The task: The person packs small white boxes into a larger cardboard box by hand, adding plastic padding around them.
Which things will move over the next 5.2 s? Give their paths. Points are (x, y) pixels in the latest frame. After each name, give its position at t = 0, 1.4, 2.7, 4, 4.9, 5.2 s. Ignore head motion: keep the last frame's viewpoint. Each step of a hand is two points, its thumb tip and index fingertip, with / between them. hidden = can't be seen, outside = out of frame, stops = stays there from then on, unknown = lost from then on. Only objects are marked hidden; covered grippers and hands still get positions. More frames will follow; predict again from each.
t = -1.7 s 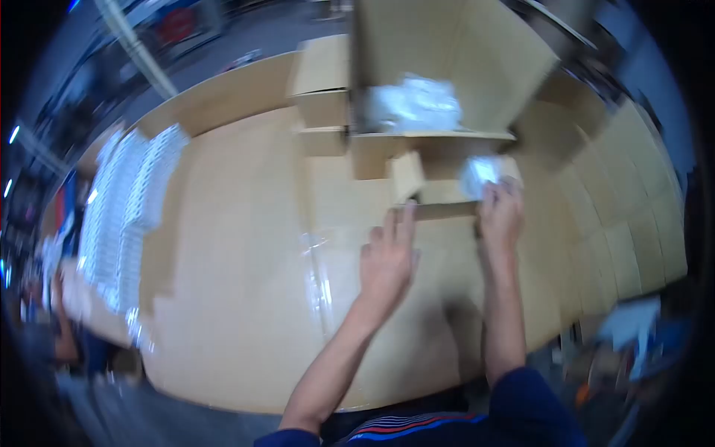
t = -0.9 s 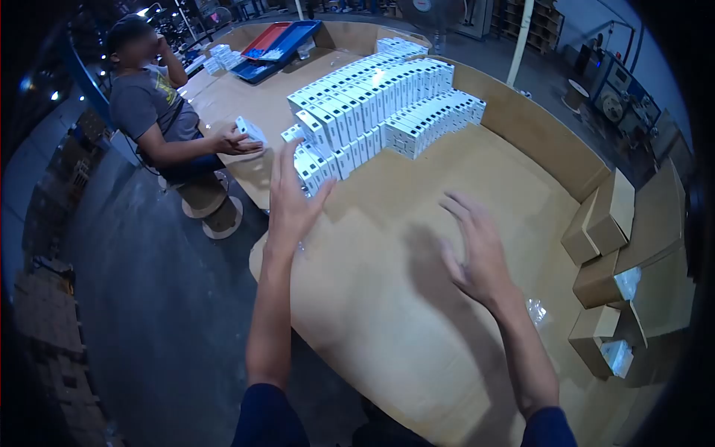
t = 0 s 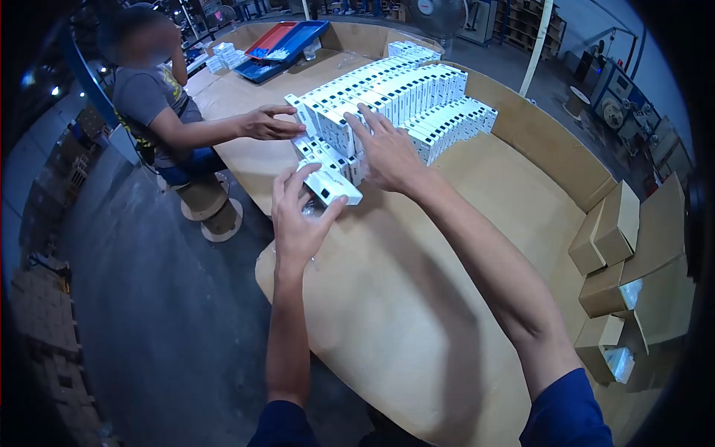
small white box: (331, 184) (669, 334) (586, 411) stops
clear plastic bag: hidden (630, 301) (558, 412) (558, 418) (558, 396) (562, 393)
left hand: (341, 199)/(315, 164) (628, 302)/(629, 294) (570, 381)/(565, 388) (569, 403)/(582, 403) (572, 375)/(568, 349) (553, 402)/(556, 380)
right hand: (367, 164)/(350, 116) (659, 345)/(661, 337) (569, 420)/(556, 421) (561, 416)/(555, 412) (557, 418)/(552, 417) (562, 414)/(556, 414)

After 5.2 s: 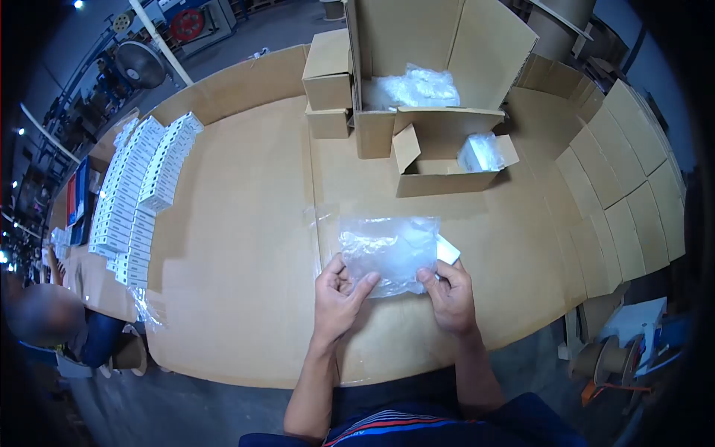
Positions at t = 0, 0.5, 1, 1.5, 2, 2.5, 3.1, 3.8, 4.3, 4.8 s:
small white box: (442, 249) (467, 219) (401, 233) (381, 240) (398, 235) (375, 244) (390, 264) (393, 269) (387, 266) (397, 264)
clear plastic bag: (388, 255) (380, 271) (387, 276) (385, 274) (386, 275) (380, 273) (388, 258) (393, 263) (387, 260) (394, 267)
left hand: (378, 274)/(363, 251) (393, 289)/(372, 267) (398, 291)/(379, 265) (401, 290)/(378, 256) (396, 286)/(377, 253) (345, 264)/(361, 257) (353, 265)/(357, 236) (371, 253)/(385, 253) (354, 247)/(369, 240) (394, 272)/(392, 255)
right hand: (418, 272)/(416, 274) (463, 249)/(470, 221) (430, 248)/(420, 239) (404, 238)/(404, 209) (419, 220)/(429, 208) (410, 236)/(411, 215) (425, 250)/(420, 244) (410, 259)/(399, 253) (397, 276)/(394, 256) (420, 273)/(416, 255)

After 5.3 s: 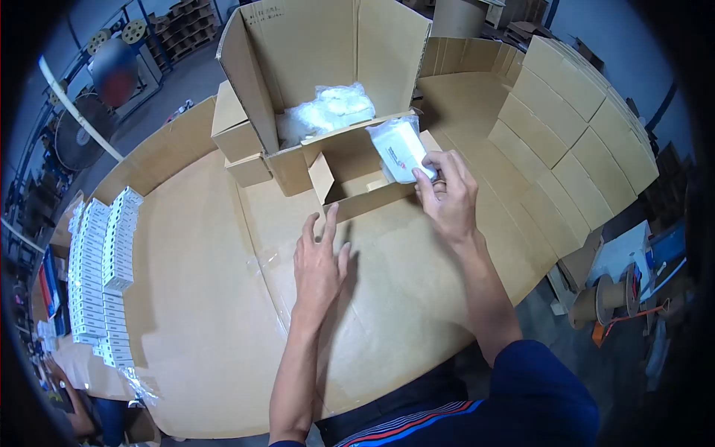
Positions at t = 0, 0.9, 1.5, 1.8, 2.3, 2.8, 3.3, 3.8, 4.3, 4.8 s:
small white box: (401, 152) (394, 156) (389, 162) stops
clear plastic bag: (399, 148) (393, 154) (390, 161) stops
small white box: hidden hidden (85, 337) (85, 337) (85, 334) (92, 344) (126, 330) (338, 164) (400, 64) (411, 73)
left hand: (346, 249)/(332, 207) (342, 241)/(327, 199) (122, 361)/(104, 352) (90, 350)/(73, 337) (94, 345)/(79, 331) (92, 350)/(85, 342) (140, 347)/(130, 345) (284, 184)/(275, 174) (342, 160)/(357, 145) (332, 150)/(333, 149)
right hand: (414, 174)/(421, 163) (405, 171)/(406, 161) (147, 305)/(120, 289) (102, 330)/(82, 324) (97, 320)/(82, 318) (99, 322)/(84, 317) (130, 327)/(120, 307) (348, 177)/(330, 176) (407, 78)/(392, 74) (418, 87)/(404, 86)

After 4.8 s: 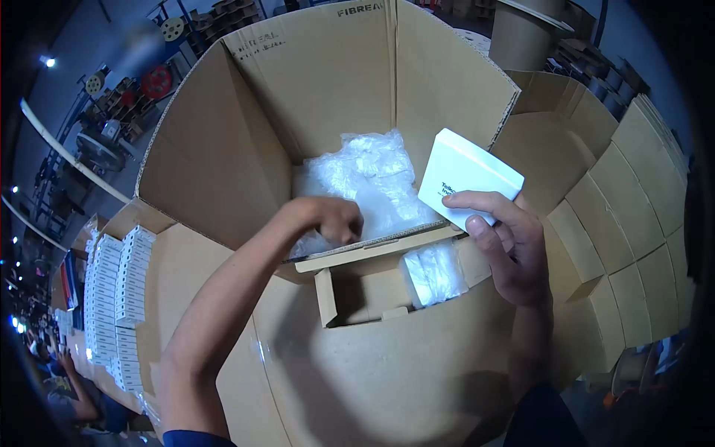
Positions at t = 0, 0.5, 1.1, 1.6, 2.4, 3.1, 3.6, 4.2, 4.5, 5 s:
small white box: (467, 179) (447, 153) (324, 330) (295, 424) (335, 425) (365, 427) (364, 425) outside outside (295, 443)
clear plastic bag: (369, 212) (354, 155) (258, 358) outside outside (311, 432) (305, 436) (322, 443) (321, 440) (320, 434)
left hand: (349, 244)/(352, 235) (319, 125)/(316, 129) (216, 375)/(223, 361) (244, 438)/(264, 435) outside (242, 434)/(227, 406) outside/(301, 427) outside/(311, 431) outside/(305, 422) (328, 446)/(307, 417)
right hand: (474, 223)/(452, 208) (434, 201)/(424, 163) (296, 367)/(297, 350) outside/(302, 443) outside/(329, 441) outside/(356, 444) outside/(349, 443) outside outside (295, 443)/(304, 436)

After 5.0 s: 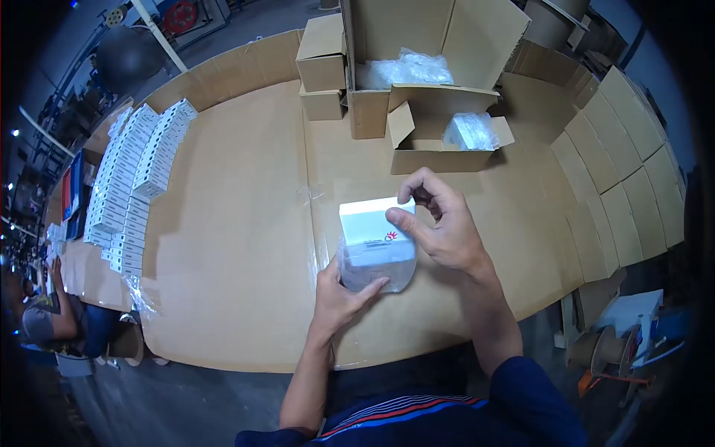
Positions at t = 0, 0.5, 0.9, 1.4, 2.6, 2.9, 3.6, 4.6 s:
small white box: (378, 231) (361, 234) (374, 255) (376, 240) (379, 246) (381, 249) (481, 117) (461, 131)
clear plastic bag: (378, 264) (365, 263) (372, 249) (374, 235) (379, 244) (378, 250) (480, 113) (461, 129)
left hand: (385, 280)/(365, 243) (334, 252)/(349, 239) (331, 245)/(346, 225) (352, 239)/(346, 216) (373, 249)/(363, 217) (378, 255)/(374, 239) (410, 196)/(404, 150) (412, 196)/(405, 147)
right hand: (388, 215)/(400, 202) (406, 234)/(401, 222) (409, 233)/(404, 227) (391, 241)/(394, 219) (387, 260)/(385, 237) (395, 257)/(389, 234) (490, 136)/(501, 129) (464, 138)/(466, 141)

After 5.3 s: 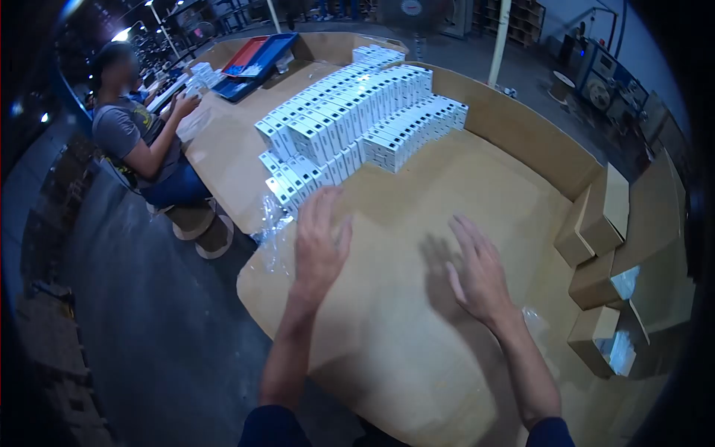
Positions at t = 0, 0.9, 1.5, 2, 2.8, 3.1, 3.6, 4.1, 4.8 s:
small white box: (305, 141) (303, 142) (315, 160) (581, 299) (678, 297) (679, 299) (678, 300) hidden (572, 408)
clear plastic bag: hidden hidden hidden hidden hidden hidden (620, 287) (659, 308) (534, 412)
left hand: (344, 221)/(337, 188) (300, 149)/(307, 131) (301, 184)/(303, 168) (538, 332)/(550, 320) (611, 291)/(620, 295) (623, 284)/(629, 283) (621, 287)/(623, 283) (662, 295)/(659, 291) (530, 389)/(528, 386)
right hand: (454, 265)/(455, 221) (333, 155)/(323, 126) (360, 158)/(345, 116) (564, 309)/(560, 293) (666, 308)/(668, 297) (667, 308)/(669, 297) (666, 309)/(670, 297) (661, 333)/(668, 317) (552, 416)/(543, 411)

